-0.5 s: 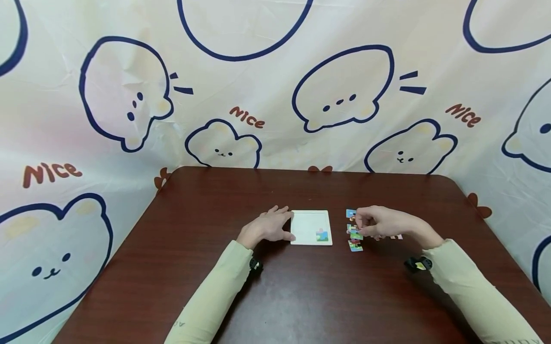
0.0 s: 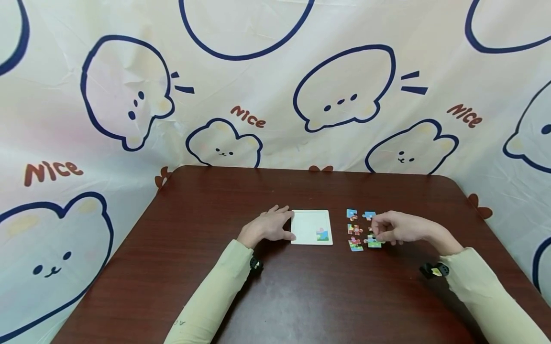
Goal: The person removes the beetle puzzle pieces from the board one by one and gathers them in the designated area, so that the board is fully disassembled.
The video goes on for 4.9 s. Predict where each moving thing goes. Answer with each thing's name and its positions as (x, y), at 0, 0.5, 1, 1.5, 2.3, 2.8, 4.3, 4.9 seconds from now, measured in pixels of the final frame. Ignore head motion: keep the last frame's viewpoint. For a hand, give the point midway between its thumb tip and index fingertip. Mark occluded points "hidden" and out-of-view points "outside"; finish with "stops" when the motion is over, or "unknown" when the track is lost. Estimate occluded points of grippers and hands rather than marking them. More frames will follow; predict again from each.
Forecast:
blue, green and pink corner puzzle piece: (322, 235) (322, 235) (322, 235) (322, 235) (322, 235) (322, 235) (356, 228) (393, 245)
right hand: (371, 239) (377, 244) (372, 238) (342, 230) (320, 234) (317, 238) (355, 226) (388, 240)

